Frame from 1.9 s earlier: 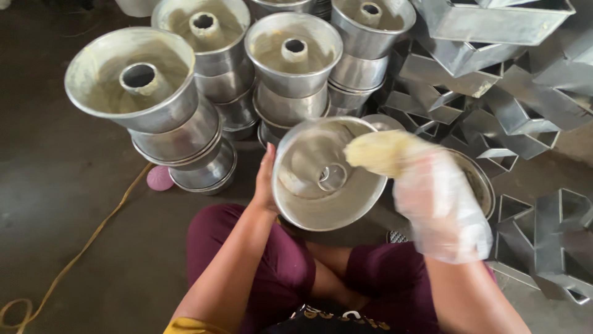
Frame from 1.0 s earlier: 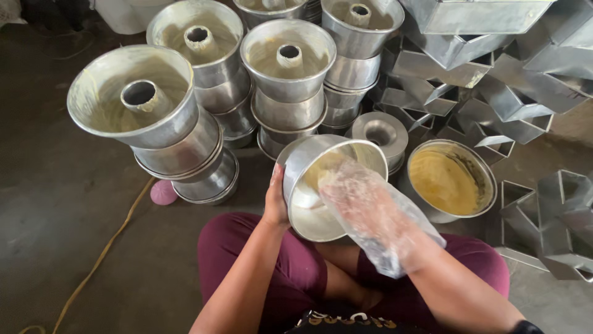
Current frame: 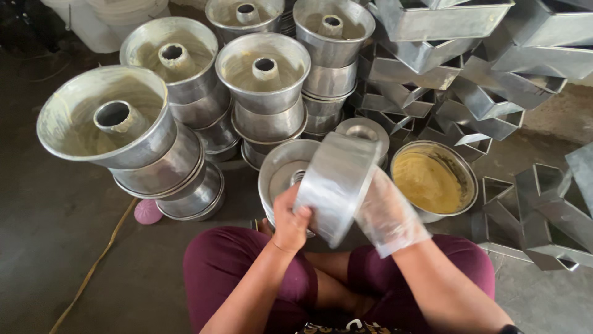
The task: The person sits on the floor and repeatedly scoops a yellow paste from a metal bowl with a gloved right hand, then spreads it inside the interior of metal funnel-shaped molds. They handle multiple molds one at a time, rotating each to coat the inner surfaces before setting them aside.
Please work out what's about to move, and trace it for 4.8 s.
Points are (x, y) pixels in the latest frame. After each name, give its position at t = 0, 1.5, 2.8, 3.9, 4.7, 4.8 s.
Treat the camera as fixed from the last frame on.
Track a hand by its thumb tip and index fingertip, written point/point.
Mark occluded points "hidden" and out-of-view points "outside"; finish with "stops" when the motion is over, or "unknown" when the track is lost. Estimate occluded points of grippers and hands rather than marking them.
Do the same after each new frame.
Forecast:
aluminium tube cake mold: (337, 187) (332, 180) (309, 181) (317, 196) (311, 197) (316, 202)
yellow greasing cloth: hidden hidden (306, 163) (319, 163) hidden hidden
left hand: (307, 206)/(319, 190) (316, 225)/(320, 193) (261, 176)/(279, 165) (262, 180)/(285, 169) (255, 179)/(284, 175) (265, 182)/(288, 176)
right hand: (364, 170)/(340, 157) (335, 179)/(322, 164) (324, 192)/(309, 174) (324, 192)/(314, 182) (338, 215)/(333, 216) (352, 198)/(352, 191)

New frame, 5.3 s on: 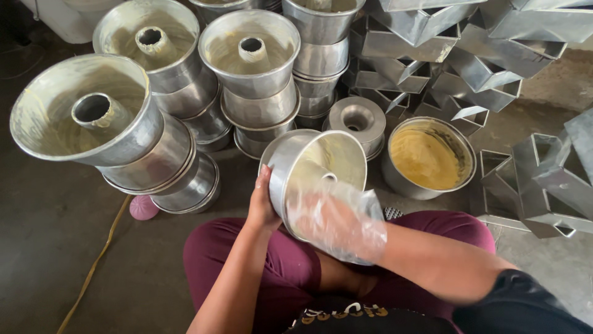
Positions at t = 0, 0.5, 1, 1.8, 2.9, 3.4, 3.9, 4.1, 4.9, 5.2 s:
aluminium tube cake mold: (317, 184) (312, 184) (311, 185) (316, 167) (316, 168) (310, 167) (311, 167) (309, 171) (312, 170) (320, 157)
yellow greasing cloth: hidden (319, 150) (314, 166) (306, 192) (335, 146) (302, 199) (333, 148) (302, 199) hidden hidden
left hand: (265, 169)/(284, 162) (255, 158)/(284, 154) (255, 159)/(281, 157) (264, 155)/(279, 151) (257, 166)/(280, 153) (250, 167)/(276, 156) (251, 164)/(276, 154) (249, 168)/(274, 157) (253, 157)/(280, 147) (252, 149)/(284, 137)
right hand: (319, 205)/(312, 196) (343, 185)/(338, 176) (337, 215)/(333, 206) (330, 214)/(325, 202) (336, 179)/(333, 173) (318, 204)/(303, 194) (327, 182)/(319, 168) (312, 210)/(302, 197) (335, 172)/(330, 161) (338, 196)/(330, 188)

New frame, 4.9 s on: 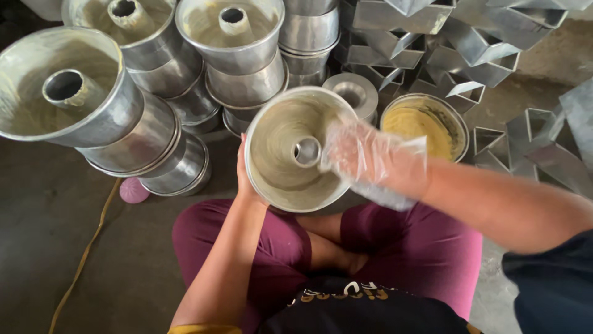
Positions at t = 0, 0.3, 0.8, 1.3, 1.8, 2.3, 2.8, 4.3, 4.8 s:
aluminium tube cake mold: (302, 149) (309, 137) (337, 82) (365, 67) (355, 84) stops
yellow greasing cloth: hidden hidden (362, 96) (365, 79) (352, 93) hidden hidden hidden hidden
left hand: (243, 138)/(271, 128) (241, 130)/(274, 117) (278, 112)/(306, 103) (311, 97)/(311, 82) (310, 110)/(313, 98) (248, 152)/(244, 140) (256, 168)/(247, 160) (265, 175)/(254, 159) (261, 167)/(252, 152)
right hand: (327, 152)/(321, 141) (329, 176)/(322, 169) (377, 116)/(364, 105) (370, 82)/(363, 76) (360, 93)/(350, 95) unknown

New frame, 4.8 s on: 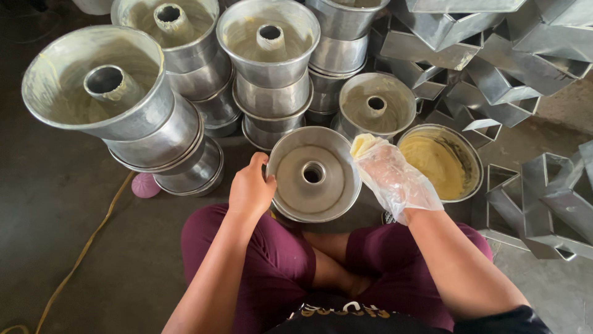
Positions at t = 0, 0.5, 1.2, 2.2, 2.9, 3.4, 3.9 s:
aluminium tube cake mold: (313, 174) (317, 178) (318, 182) (317, 175) (320, 176) (333, 157) (306, 140)
yellow greasing cloth: hidden hidden (344, 141) (363, 151) (354, 141) (376, 124) (450, 104)
left hand: (272, 177)/(266, 161) (275, 178)/(271, 160) (303, 136)/(307, 132) (281, 188)/(268, 176) (278, 179)/(268, 171) (296, 155)/(278, 143) (247, 145)/(290, 138)

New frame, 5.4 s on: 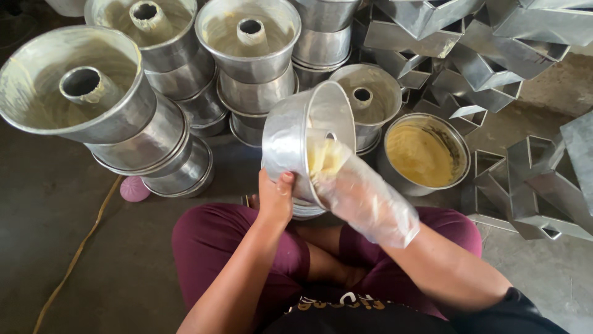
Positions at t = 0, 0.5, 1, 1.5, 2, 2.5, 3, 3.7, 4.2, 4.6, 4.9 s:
aluminium tube cake mold: (308, 145) (303, 159) (352, 124) (333, 127) (284, 152) (294, 155) (304, 162) (307, 157) (306, 151) (305, 159) (307, 157)
yellow greasing cloth: (323, 160) (375, 142) (414, 142) (393, 151) (378, 144) (296, 191) hidden hidden (310, 177) (319, 170) (314, 182)
left hand: (287, 175)/(291, 162) (256, 163)/(278, 152) (304, 124)/(327, 121) (280, 128)/(303, 119) (227, 157)/(251, 144) (253, 169)/(269, 161) (272, 168)/(284, 160) (283, 151)/(291, 150) (278, 137)/(287, 139) (282, 158)/(290, 157) (281, 154)/(290, 152)
right hand: (323, 180)/(306, 165) (374, 157)/(365, 148) (413, 145)/(413, 142) (387, 149)/(384, 146) (388, 127)/(379, 124) (280, 191)/(268, 180) (319, 178)/(303, 159) (308, 191)/(288, 180) (321, 151)/(307, 143) (317, 179)/(302, 161) (320, 185)/(307, 162)

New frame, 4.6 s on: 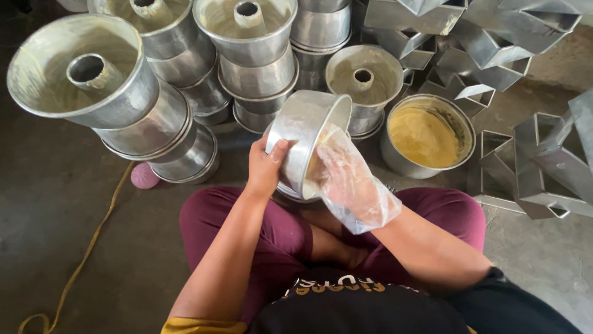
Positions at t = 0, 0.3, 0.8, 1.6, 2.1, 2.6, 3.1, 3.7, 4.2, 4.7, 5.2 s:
aluminium tube cake mold: (308, 144) (310, 142) (309, 143) (309, 145) (302, 138) (304, 140) (310, 144) (312, 146) (304, 140) (316, 134) (301, 136)
yellow greasing cloth: (321, 153) (316, 165) (317, 167) (333, 127) (310, 148) (313, 153) (328, 143) (340, 128) (312, 175) (330, 163) (312, 173)
left hand: (284, 143)/(293, 142) (283, 138)/(293, 137) (283, 140)/(293, 140) (281, 141)/(291, 140) (260, 132)/(277, 129) (269, 136)/(283, 135) (286, 142)/(294, 142) (295, 146)/(301, 144) (278, 135)/(288, 134) (268, 155)/(291, 130) (287, 158)/(283, 139)
right hand: (318, 162)/(304, 145) (321, 167)/(309, 146) (317, 162)/(308, 143) (316, 166)/(309, 143) (323, 172)/(312, 152) (321, 179)/(310, 158) (320, 179)/(310, 158) (324, 173)/(315, 151) (301, 187)/(289, 169) (319, 178)/(308, 167) (300, 187)/(288, 171)

